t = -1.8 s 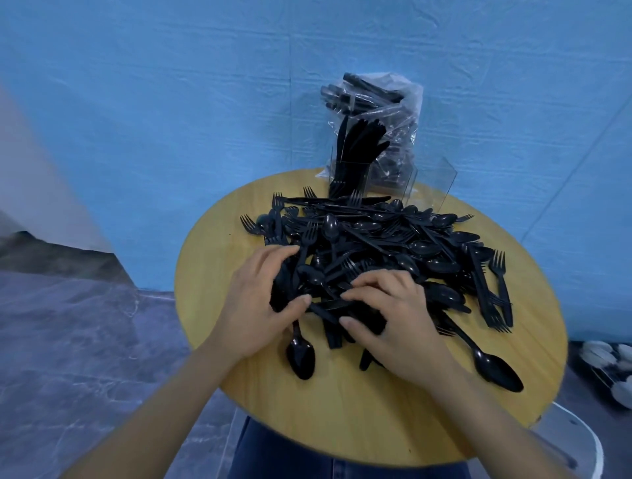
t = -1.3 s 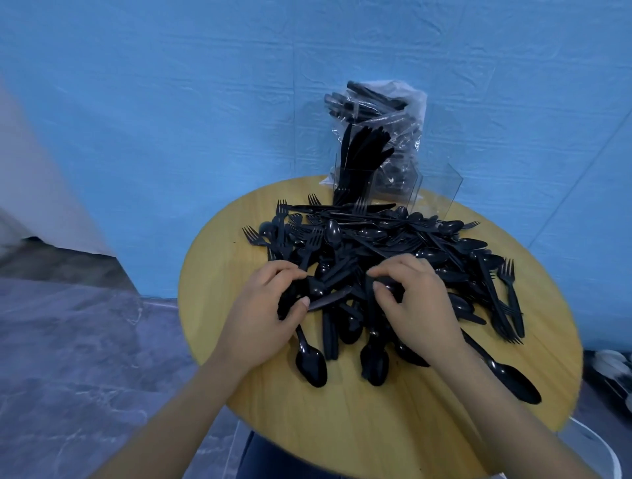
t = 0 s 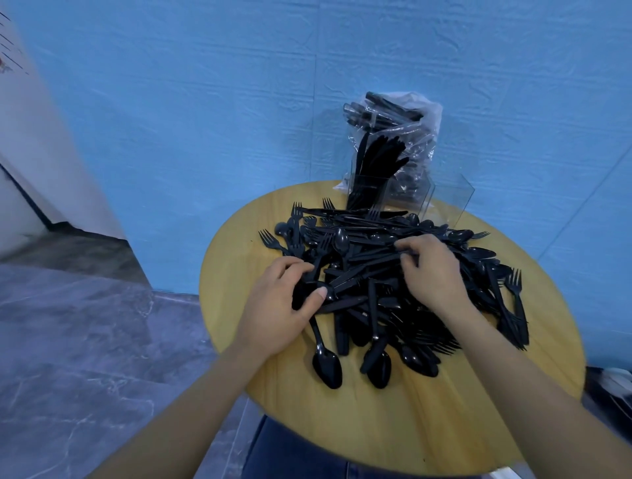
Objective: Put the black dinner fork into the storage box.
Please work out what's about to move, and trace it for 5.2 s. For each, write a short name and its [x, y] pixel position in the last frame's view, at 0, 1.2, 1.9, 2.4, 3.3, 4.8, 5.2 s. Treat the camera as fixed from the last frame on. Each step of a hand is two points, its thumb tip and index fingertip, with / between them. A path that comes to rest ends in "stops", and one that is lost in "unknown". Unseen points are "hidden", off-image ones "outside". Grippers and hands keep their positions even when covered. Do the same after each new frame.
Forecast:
bunch of black plastic knives: hidden hidden hidden hidden [515, 238] [335, 199] [338, 194]
black plastic knife: hidden hidden hidden hidden hidden [383, 222] [407, 195]
left hand: [327, 286]/[315, 264] [436, 249]/[442, 237] [477, 248]/[472, 250] [495, 274]/[497, 263] [497, 245]/[500, 223] [334, 202]/[348, 200] [335, 196]/[349, 193]
right hand: [403, 252]/[392, 242] [485, 284]/[482, 278] [523, 278]/[515, 268] [494, 264]/[486, 255] [568, 220]/[571, 221] [391, 227]/[394, 225] [416, 201]/[415, 206]

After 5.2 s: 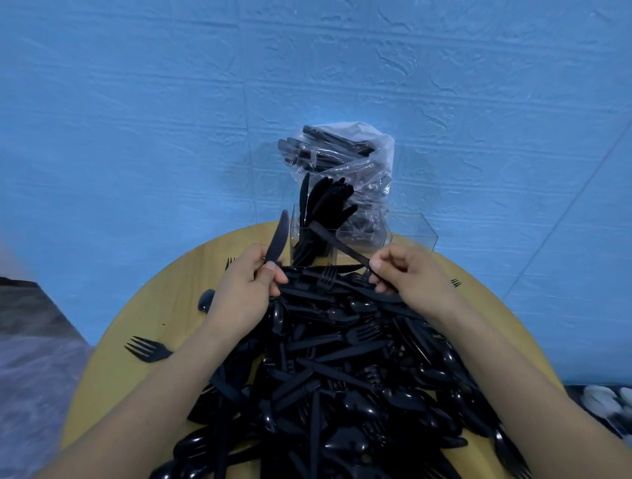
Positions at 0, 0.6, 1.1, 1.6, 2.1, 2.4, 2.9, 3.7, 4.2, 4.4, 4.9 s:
bunch of black plastic knives: [270, 260] [298, 267] [322, 266] [258, 268] [243, 268] [231, 269] [233, 272] [288, 276] [299, 296] [309, 298] [306, 302]
black plastic knife: [357, 256] [361, 262] [328, 262] hidden hidden hidden hidden hidden hidden hidden hidden
black plastic knife: hidden hidden hidden hidden hidden hidden [304, 277] [396, 234] [340, 302] [326, 305] hidden
left hand: [268, 261]/[284, 258] [297, 263]/[316, 270] [322, 269]/[344, 247] [254, 273]/[271, 251] [239, 271]/[254, 255] [228, 272]/[243, 256] [230, 275]/[244, 256] [284, 275]/[300, 253] [309, 283]/[324, 273] [317, 287]/[329, 277] [304, 296]/[328, 291]
right hand: [368, 261]/[367, 270] [352, 273]/[364, 259] [339, 246]/[334, 248] [339, 262]/[334, 247] [312, 261]/[311, 260] [326, 270]/[312, 264] [312, 283]/[309, 279] [374, 237]/[375, 235] [349, 294]/[338, 286] [334, 306]/[327, 298] [324, 268]/[327, 247]

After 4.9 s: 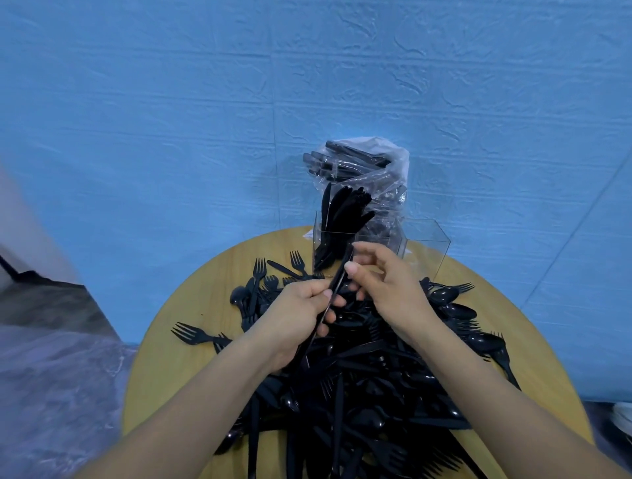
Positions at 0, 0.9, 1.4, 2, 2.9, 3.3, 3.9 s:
bunch of black plastic knives: [329, 295] [300, 279] [316, 282] [339, 272] [374, 304] [323, 305] [329, 302]
black plastic knife: hidden [418, 295] [418, 295] [449, 279] [380, 298] hidden hidden
left hand: [327, 290]/[348, 286] [297, 281]/[314, 282] [312, 285]/[327, 282] [336, 276]/[342, 263] [367, 309]/[379, 275] [316, 315]/[327, 289] [322, 309]/[333, 284]
right hand: [345, 265]/[347, 248] [383, 320]/[367, 305] [395, 322]/[398, 295] [464, 246]/[467, 252] [396, 270]/[386, 283] [440, 331]/[433, 316] [431, 286]/[427, 278]

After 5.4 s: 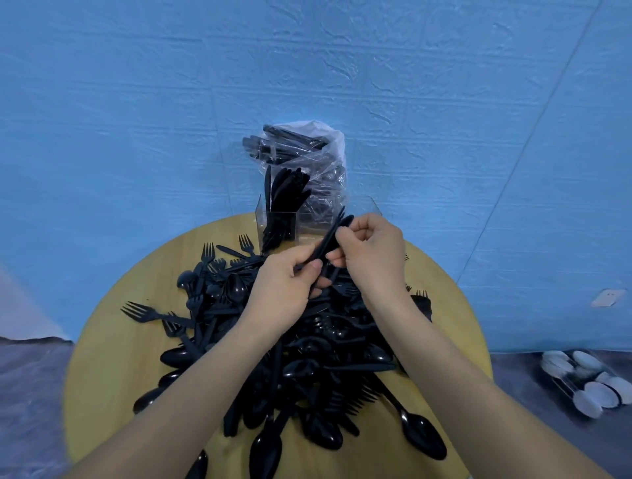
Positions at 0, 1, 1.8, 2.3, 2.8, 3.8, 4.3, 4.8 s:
bunch of black plastic knives: [316, 258] [220, 309] [224, 311] [264, 276] [281, 202] [274, 209] stops
left hand: [320, 258]/[337, 239] [211, 321]/[228, 299] [211, 325]/[223, 297] [253, 282]/[266, 255] [271, 206]/[283, 184] [260, 223]/[267, 205] [251, 285]/[260, 262] [313, 312]/[318, 299]
right hand: [342, 232]/[343, 232] [301, 335]/[311, 301] [343, 274]/[338, 277] [294, 249]/[291, 242] [276, 172]/[279, 190] [273, 181]/[280, 164] [326, 283]/[324, 269] [353, 269]/[348, 270]

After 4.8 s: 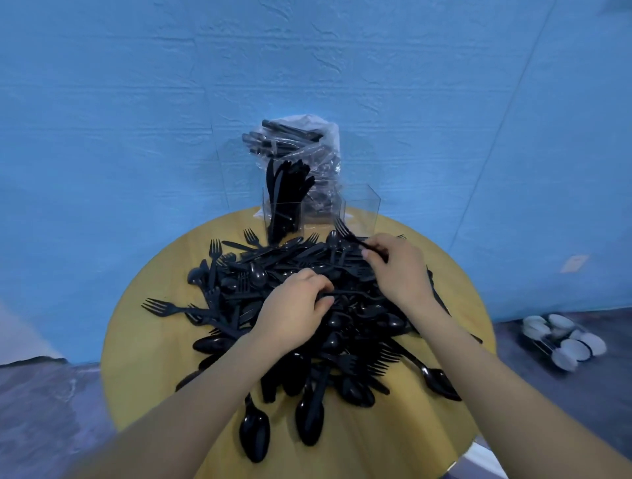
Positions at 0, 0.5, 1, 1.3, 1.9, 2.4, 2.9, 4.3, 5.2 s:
bunch of black plastic forks: [373, 248] [412, 295] [396, 282] [387, 261] [346, 265] [349, 296] [291, 328] [317, 283] [343, 287]
black plastic fork: hidden hidden [328, 268] [306, 254] [336, 261] hidden hidden hidden hidden
black plastic fork: hidden hidden hidden hidden hidden hidden [336, 365] [396, 327] [373, 308]
left hand: [333, 290]/[334, 279] [361, 296]/[337, 280] [333, 269]/[336, 266] [316, 246]/[307, 235] [341, 255]/[338, 240] [350, 288]/[371, 297] [293, 329]/[314, 345] [321, 269]/[337, 277] [343, 285]/[354, 302]
right hand: [365, 247]/[360, 249] [407, 291]/[398, 284] [393, 277]/[385, 263] [383, 255]/[374, 241] [346, 269]/[351, 296] [353, 301]/[344, 322] [373, 362]/[381, 343] [425, 265]/[421, 272] [410, 258]/[413, 263]

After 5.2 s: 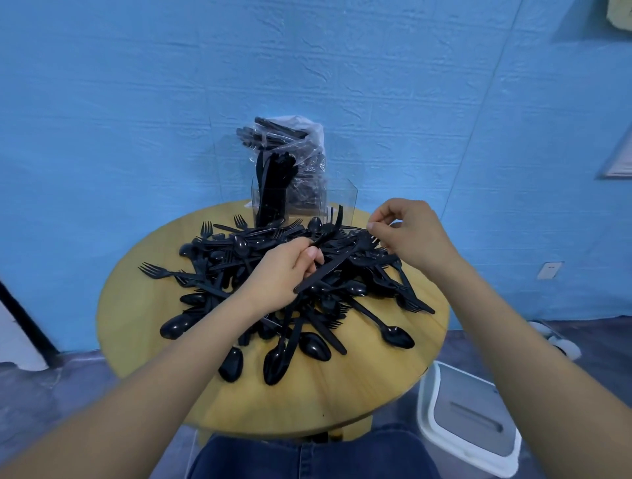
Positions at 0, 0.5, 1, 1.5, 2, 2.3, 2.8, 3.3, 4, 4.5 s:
bunch of black plastic forks: [312, 247] [318, 254] [329, 260] [311, 260] [298, 280] [298, 284] [300, 290] [301, 283] [315, 233] [314, 244]
black plastic fork: hidden hidden hidden hidden hidden hidden [326, 311] [341, 279] [326, 245] [319, 247]
left hand: [312, 244]/[321, 260] [319, 252]/[320, 268] [329, 253]/[340, 274] [315, 258]/[320, 271] [299, 276]/[309, 276] [299, 282]/[306, 285] [302, 289]/[301, 299] [303, 284]/[301, 297] [317, 229]/[320, 235] [316, 243]/[318, 256]
right hand: [370, 224]/[371, 227] [360, 216]/[358, 229] [339, 226]/[342, 219] [335, 234]/[330, 223] [326, 322]/[342, 288] [344, 312]/[345, 296] [344, 302]/[339, 305] [378, 259]/[365, 254] [366, 216]/[353, 215] [357, 225]/[349, 215]

